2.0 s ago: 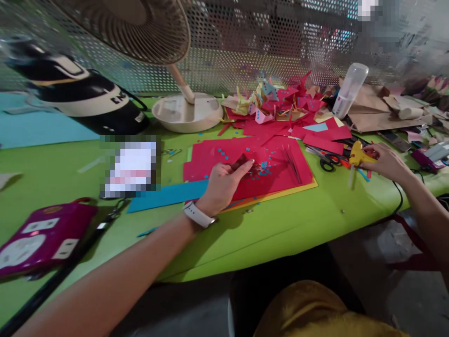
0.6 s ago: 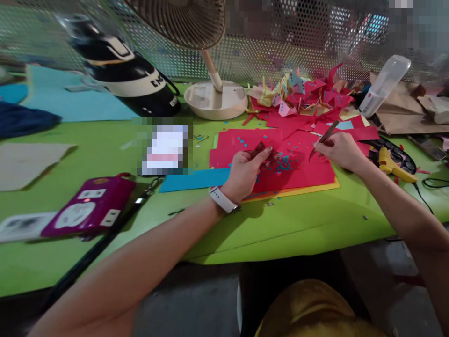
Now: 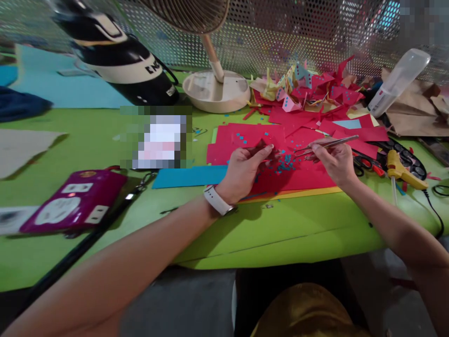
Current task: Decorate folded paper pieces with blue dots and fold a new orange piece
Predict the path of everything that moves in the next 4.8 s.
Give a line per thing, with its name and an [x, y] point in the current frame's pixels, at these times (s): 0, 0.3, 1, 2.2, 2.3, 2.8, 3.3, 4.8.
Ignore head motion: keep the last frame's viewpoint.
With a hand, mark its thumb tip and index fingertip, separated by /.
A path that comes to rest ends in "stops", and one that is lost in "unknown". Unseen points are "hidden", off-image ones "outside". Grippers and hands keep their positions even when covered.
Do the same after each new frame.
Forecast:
metal tweezers: [326, 145] [323, 148] [312, 151] [317, 154] [318, 153] [335, 150] stops
folded red paper piece with blue dots: [257, 147] [255, 146] [258, 147] [258, 147] [258, 147] [272, 159] stops
left hand: [276, 146]/[273, 148] [274, 145]/[272, 147] [276, 145]/[275, 149] [277, 146]/[276, 150] [278, 146]/[277, 150] [292, 162]/[290, 168] [294, 165]/[292, 171] [294, 165]/[295, 170]
right hand: [311, 143]/[310, 148] [306, 148]/[304, 150] [303, 146]/[302, 152] [300, 155]/[298, 162] [301, 155]/[299, 161] [318, 150]/[311, 151] [315, 153]/[309, 155] [316, 149]/[310, 153]

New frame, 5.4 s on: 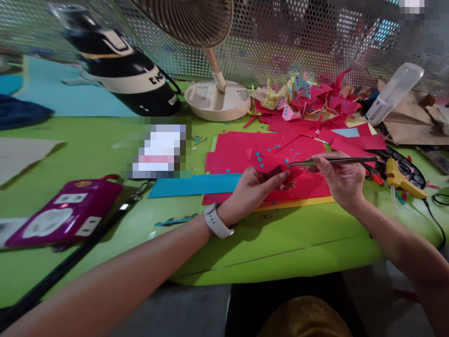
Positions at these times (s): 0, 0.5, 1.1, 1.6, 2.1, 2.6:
metal tweezers: [332, 162] [335, 156] [322, 176] stops
folded red paper piece with blue dots: [273, 168] [273, 163] [265, 161] stops
left hand: [293, 175]/[291, 182] [289, 169]/[288, 173] [286, 165]/[284, 166] stops
right hand: [314, 160]/[310, 161] [314, 160]/[312, 152] [355, 161]/[338, 152] [399, 186]/[398, 168] [401, 183]/[403, 169] unknown

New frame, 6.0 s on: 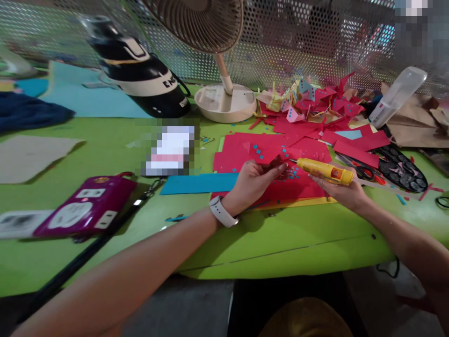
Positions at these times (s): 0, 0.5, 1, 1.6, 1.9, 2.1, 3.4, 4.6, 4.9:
yellow hot glue gun: hidden [326, 171] [325, 173] [390, 148] [403, 177] [399, 182] [404, 185] stops
metal tweezers: [325, 176] [325, 176] [325, 176] [325, 176] [325, 176] [325, 176] [339, 153] [316, 161] [314, 164]
folded red paper piece with blue dots: [272, 162] [273, 162] [273, 162] [268, 157] [267, 155] [264, 154] [263, 153] [258, 152] [259, 153]
left hand: [290, 167]/[289, 168] [290, 168]/[289, 168] [291, 166]/[290, 168] [288, 161]/[285, 163] [287, 159]/[284, 161] [284, 156]/[282, 160] [281, 154]/[280, 157] [276, 151]/[276, 154] [277, 151]/[276, 155]

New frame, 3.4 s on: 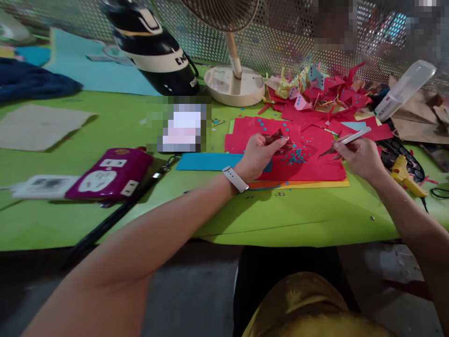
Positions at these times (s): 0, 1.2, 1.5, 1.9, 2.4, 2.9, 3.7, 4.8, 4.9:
metal tweezers: [345, 141] [324, 147] [322, 149] [325, 146] [339, 146] [339, 148] [339, 146] [334, 148] [334, 155]
folded red paper piece with blue dots: [274, 137] [269, 136] [270, 136] [270, 136] [282, 145] [282, 145] [282, 145] [283, 139] [282, 139]
left hand: [291, 138]/[289, 142] [286, 136]/[285, 139] [288, 136]/[286, 140] [287, 136]/[286, 140] [298, 150]/[299, 154] [297, 150]/[298, 151] [297, 150]/[297, 153] [299, 146]/[297, 146] [299, 145]/[297, 148]
right hand: [332, 144]/[334, 149] [309, 148]/[306, 150] [306, 151]/[302, 153] [311, 147]/[307, 150] [323, 148]/[317, 144] [322, 147]/[315, 146] [323, 148]/[318, 145] [329, 146]/[317, 141] [336, 155]/[319, 153]

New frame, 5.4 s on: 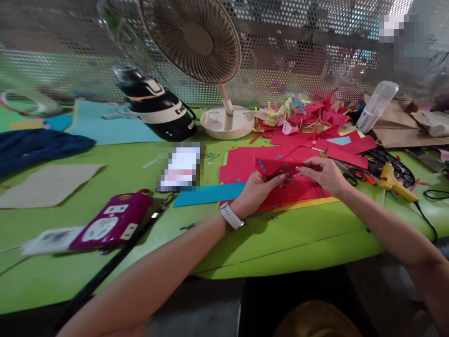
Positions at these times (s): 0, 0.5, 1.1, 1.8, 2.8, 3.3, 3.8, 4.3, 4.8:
metal tweezers: [320, 174] [316, 178] [316, 178] [316, 178] [314, 176] [331, 163] [337, 165] stops
folded red paper piece with blue dots: [279, 168] [293, 155] [291, 157] [321, 140] hidden hidden hidden hidden hidden
orange paper sheet: hidden hidden hidden hidden [253, 212] [253, 212] [253, 212] [253, 212] [297, 200]
blue paper strip: [212, 194] [212, 194] [212, 194] [212, 194] [212, 194] [212, 194] [212, 194] [221, 191] [218, 191]
left hand: [290, 176]/[290, 173] [268, 155]/[267, 149] [272, 159]/[272, 151] [267, 155]/[267, 156] [247, 137]/[247, 146] [259, 145]/[257, 153] [296, 200]/[291, 195] [290, 195]/[287, 195] [289, 187]/[285, 188]
right hand: [297, 169]/[298, 172] [306, 158]/[310, 162] [304, 159]/[310, 158] [326, 140]/[326, 141] [318, 185]/[319, 173] [337, 173]/[332, 167] [332, 192]/[328, 194] [330, 182]/[318, 176] [322, 192]/[312, 194]

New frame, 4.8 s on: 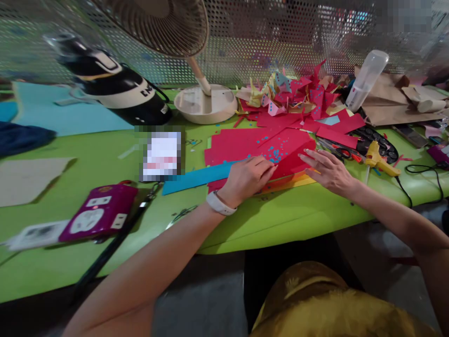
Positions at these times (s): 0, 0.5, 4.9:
orange paper sheet: [284, 181] [295, 181] [342, 195]
large red paper sheet: [267, 155] [265, 156] [264, 126]
blue paper strip: [203, 176] [206, 174] [198, 155]
left hand: [277, 170]/[273, 171] [283, 180]/[281, 172] [276, 157]/[285, 154]
right hand: [310, 172]/[301, 175] [309, 173]/[306, 177] [364, 129]/[339, 118]

